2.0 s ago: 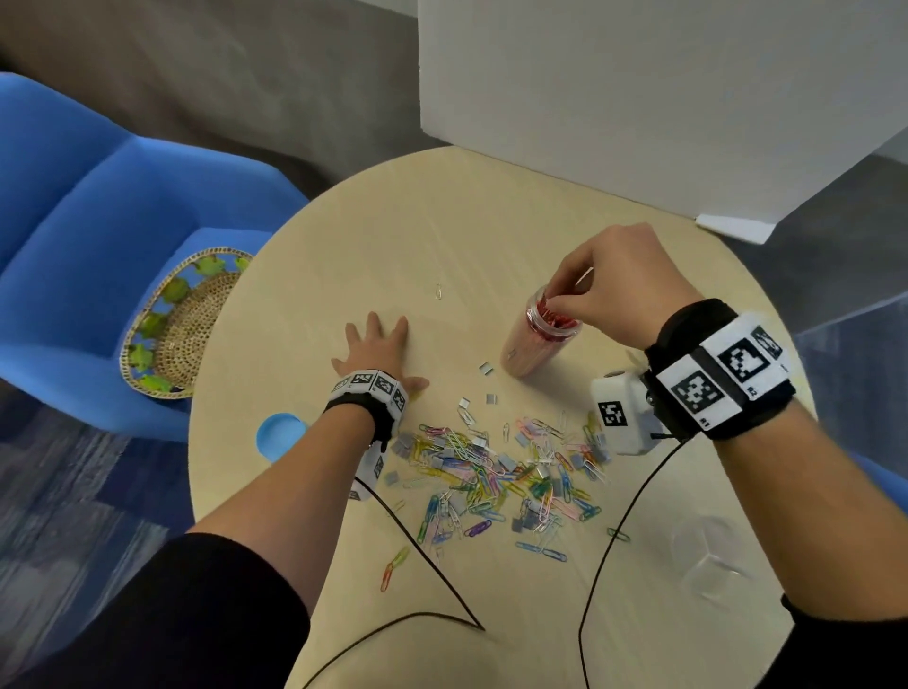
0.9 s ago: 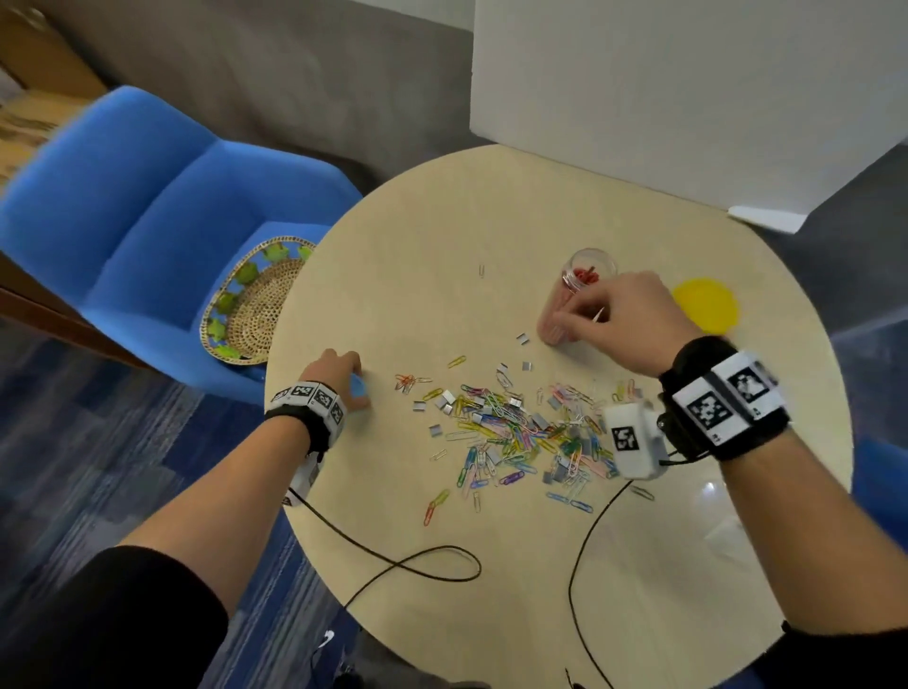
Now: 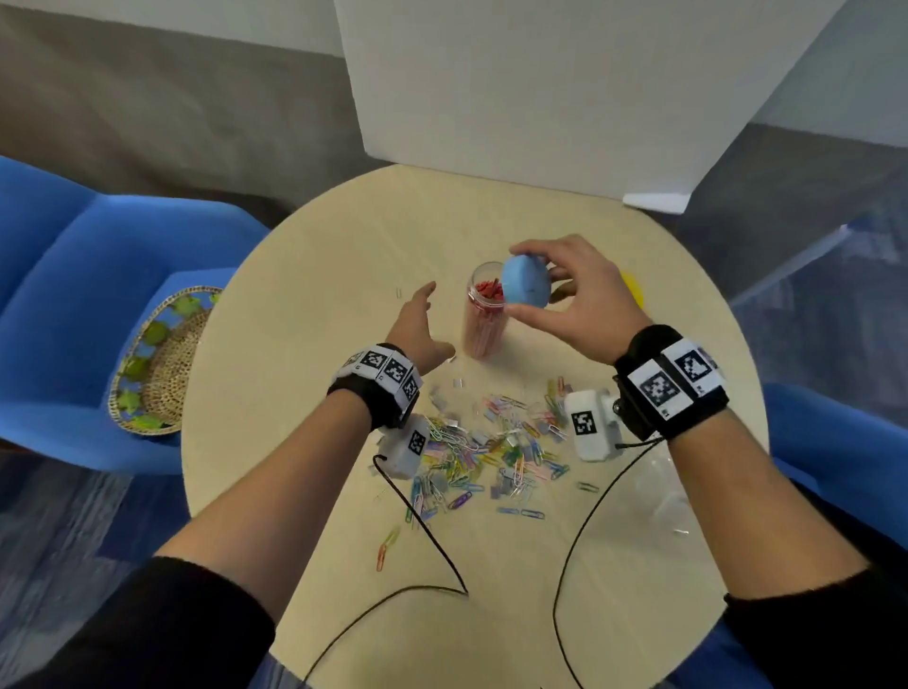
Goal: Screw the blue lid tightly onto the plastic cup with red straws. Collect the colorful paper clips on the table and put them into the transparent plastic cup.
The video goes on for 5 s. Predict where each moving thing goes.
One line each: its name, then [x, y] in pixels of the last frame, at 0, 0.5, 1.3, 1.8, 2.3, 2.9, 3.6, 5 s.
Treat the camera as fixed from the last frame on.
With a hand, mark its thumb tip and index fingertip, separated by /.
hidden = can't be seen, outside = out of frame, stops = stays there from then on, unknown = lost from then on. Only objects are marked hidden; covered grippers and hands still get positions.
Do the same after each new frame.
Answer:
blue screw lid: [526, 281] [505, 276] [542, 280] [533, 300] [525, 336] [512, 333] [515, 275] [503, 275]
tall clear plastic jar: [485, 313] [493, 304] [492, 305] [479, 332] [460, 363] [449, 367] [498, 308] [492, 316]
bunch of red straws: [485, 308] [492, 305] [490, 305] [476, 334] [456, 353] [445, 369] [498, 310] [491, 318]
small clear plastic cup: [672, 503] [672, 503] [672, 503] [672, 503] [672, 503] [672, 503] [672, 503] [572, 395]
left hand: [454, 347]/[431, 287] [507, 334]/[491, 297] [494, 344]/[489, 289] [478, 383]/[470, 329] [462, 411]/[453, 330] [459, 420]/[445, 334] [521, 332]/[500, 280] [399, 409]/[386, 377]
right hand: [508, 309]/[513, 253] [509, 296]/[474, 272] [513, 240]/[542, 292] [529, 284]/[551, 282] [510, 324]/[507, 283] [501, 369]/[488, 296] [509, 304]/[522, 244] [548, 421]/[592, 364]

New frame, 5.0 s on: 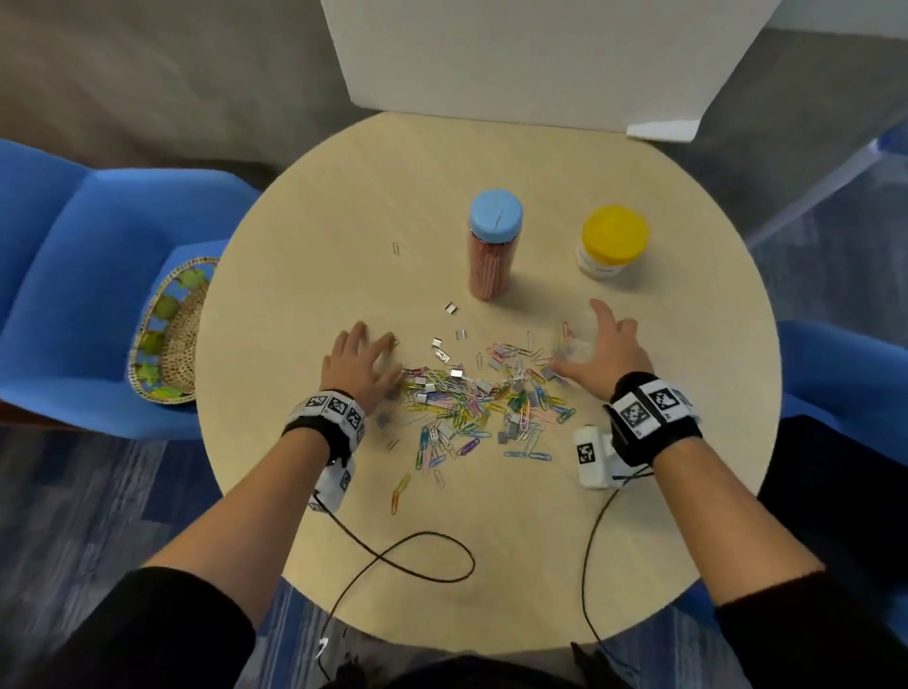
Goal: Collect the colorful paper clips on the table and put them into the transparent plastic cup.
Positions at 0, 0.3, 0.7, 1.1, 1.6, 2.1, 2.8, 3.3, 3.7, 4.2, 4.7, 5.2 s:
small clear plastic cup: [575, 338] [526, 301] [511, 322] [507, 331] stops
colorful paper clips: [480, 405] [469, 403] [463, 400] [463, 400] [481, 407] [479, 403] [493, 357] [494, 333] [498, 399] [468, 404] stops
left hand: [402, 362]/[388, 333] [408, 347]/[394, 328] [419, 288]/[407, 250] [434, 314]/[445, 283] [456, 337]/[464, 321] [457, 390]/[455, 380] [480, 329]/[472, 325] [498, 304]/[491, 301] [496, 334]/[495, 311] [425, 365]/[401, 333] [433, 424]/[419, 397] [429, 408]/[427, 397]
right hand: [551, 365]/[595, 305] [505, 306]/[557, 256] [490, 333]/[546, 277] [544, 375]/[547, 338] [556, 378]/[554, 338] [515, 400]/[504, 392] [527, 328]/[523, 331] [535, 403]/[546, 388] [526, 450]/[545, 390] [492, 421]/[509, 360] [503, 417]/[500, 401] [516, 399]/[520, 396]

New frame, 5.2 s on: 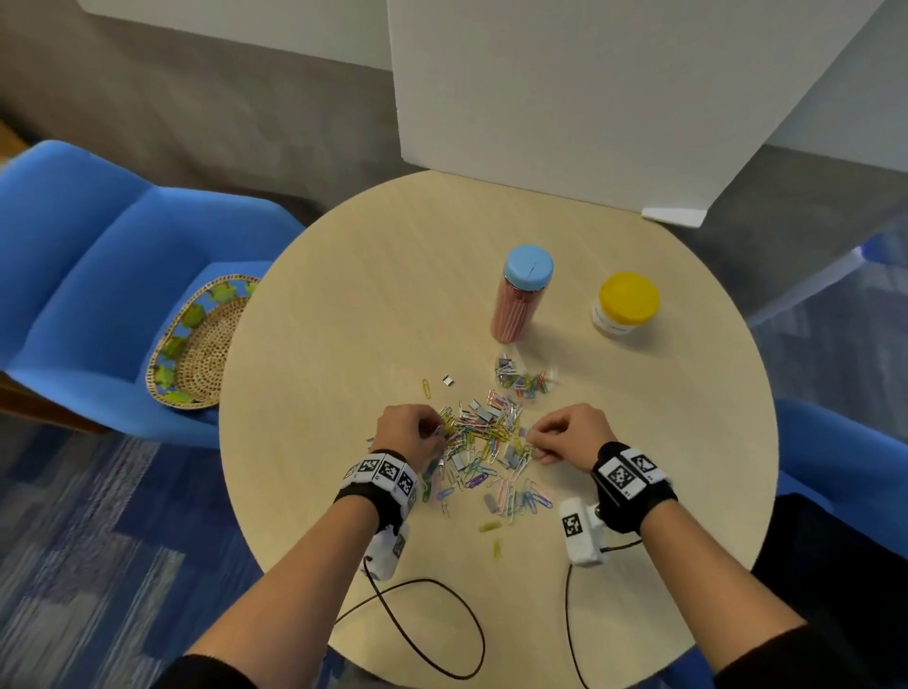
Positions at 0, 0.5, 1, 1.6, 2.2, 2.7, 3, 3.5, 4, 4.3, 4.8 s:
colorful paper clips: [480, 440] [500, 356] [506, 436] [502, 387] [487, 446] [484, 447] [481, 449] [513, 357] [527, 358] [527, 359] [520, 355]
left hand: [443, 437]/[443, 426] [507, 366]/[504, 352] [523, 354]/[515, 343] [444, 378]/[446, 376] [466, 475]/[453, 413] [455, 452]/[456, 446] [451, 431]/[446, 427] [510, 349]/[507, 345] [508, 352]/[516, 345] [512, 365]/[516, 349] [509, 354]/[511, 343]
right hand: [528, 437]/[532, 436] [495, 480]/[510, 435] [523, 449]/[519, 451] [531, 354]/[536, 346] [524, 514]/[543, 465] [500, 477]/[499, 465] [515, 472]/[515, 465] [545, 432]/[545, 421] [543, 359]/[547, 352] [550, 355]/[534, 345] [550, 423]/[535, 420]

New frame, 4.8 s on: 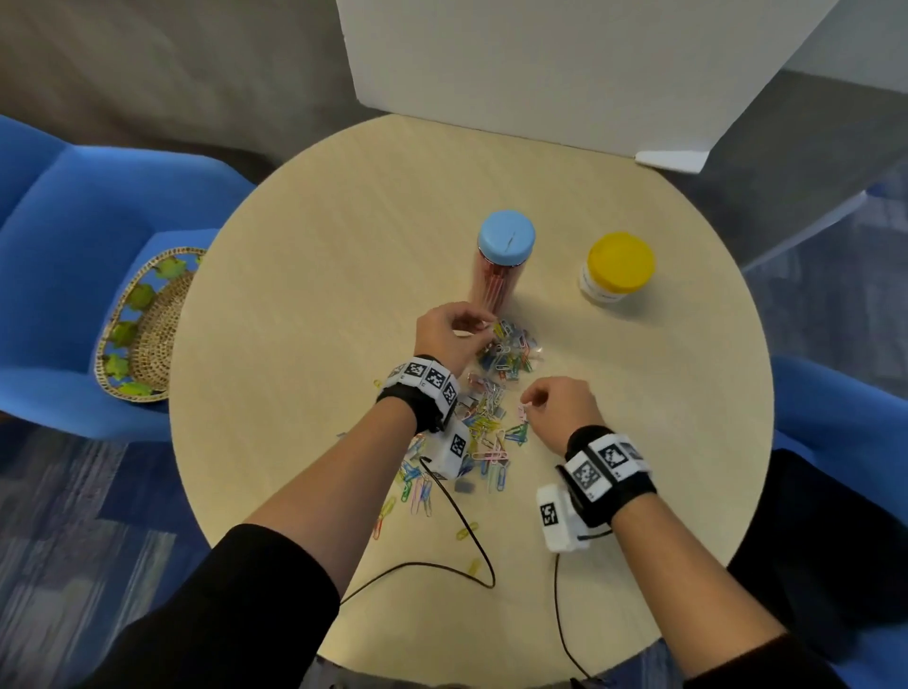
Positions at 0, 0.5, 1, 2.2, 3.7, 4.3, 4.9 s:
colorful paper clips: [501, 335] [461, 431] [433, 449] [494, 354] [459, 450] [460, 437] [508, 344]
left hand: [488, 335]/[490, 323] [434, 419]/[448, 385] [427, 499]/[411, 427] [386, 406]/[387, 402] [444, 486]/[447, 408] [440, 423]/[439, 420] [442, 389]/[441, 392]
right hand: [536, 407]/[519, 405] [488, 423]/[475, 393] [441, 439]/[441, 410] [507, 344]/[511, 339] [464, 489]/[479, 429] [484, 439]/[496, 429] [512, 345]/[522, 340]

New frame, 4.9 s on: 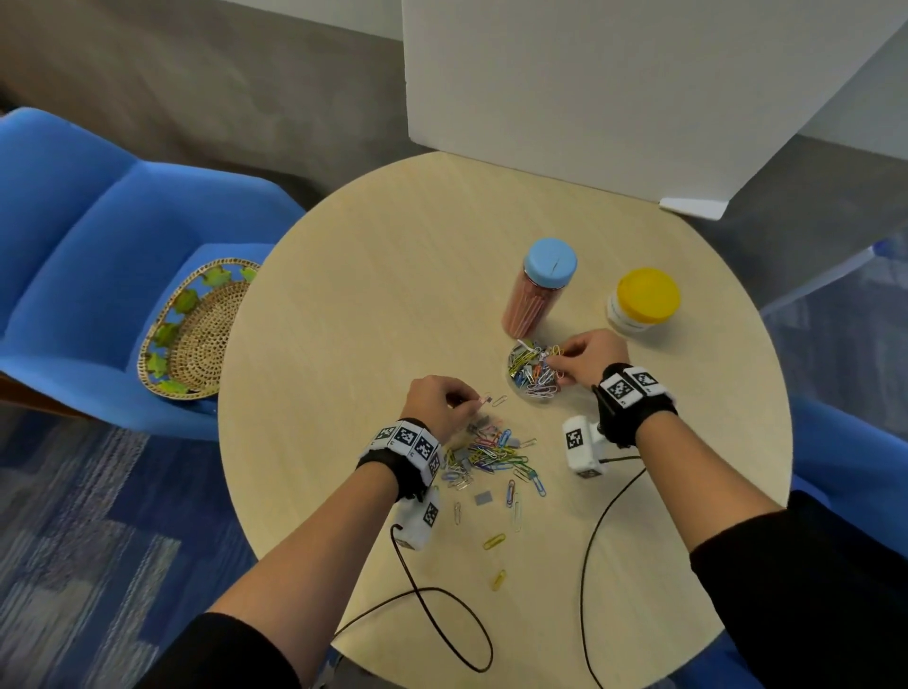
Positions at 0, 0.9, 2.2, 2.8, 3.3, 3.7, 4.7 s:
colorful paper clips: [542, 362] [556, 359] [468, 461] [473, 460] [470, 457] [488, 439] [530, 368]
left hand: [478, 400]/[477, 403] [558, 349]/[553, 348] [424, 534]/[442, 440] [408, 531]/[376, 430] [461, 478]/[457, 438] [451, 430]/[458, 418] [484, 378]/[481, 362]
right hand: [545, 364]/[554, 360] [561, 484]/[560, 479] [501, 454]/[475, 432] [479, 511]/[491, 453] [481, 452]/[477, 435] [507, 431]/[519, 418] [549, 383]/[545, 378]

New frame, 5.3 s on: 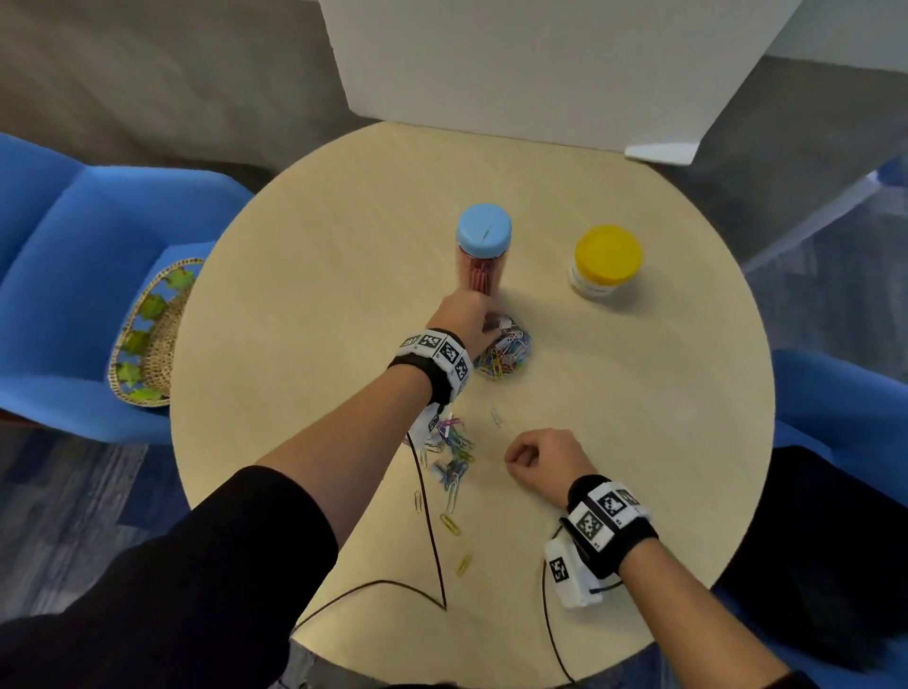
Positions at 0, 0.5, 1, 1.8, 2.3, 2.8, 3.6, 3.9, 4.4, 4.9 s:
colorful paper clips: [499, 335] [498, 346] [498, 346] [453, 449] [505, 355] [509, 345] [490, 336] [497, 345] stops
left hand: [500, 327]/[499, 318] [468, 331]/[476, 317] [388, 449]/[395, 421] [432, 459]/[431, 446] [420, 436]/[426, 431] [423, 420]/[424, 412] [476, 327]/[482, 320] [415, 391]/[431, 373] [420, 497]/[411, 426] [436, 485]/[409, 424]
right hand: [512, 468]/[505, 467] [500, 429]/[493, 405] [473, 416]/[441, 382] [463, 451]/[460, 447] [509, 382]/[512, 369] [530, 357]/[514, 341] [523, 451]/[508, 436] [474, 436]/[448, 412] [453, 603]/[475, 537] [466, 498]/[496, 447]

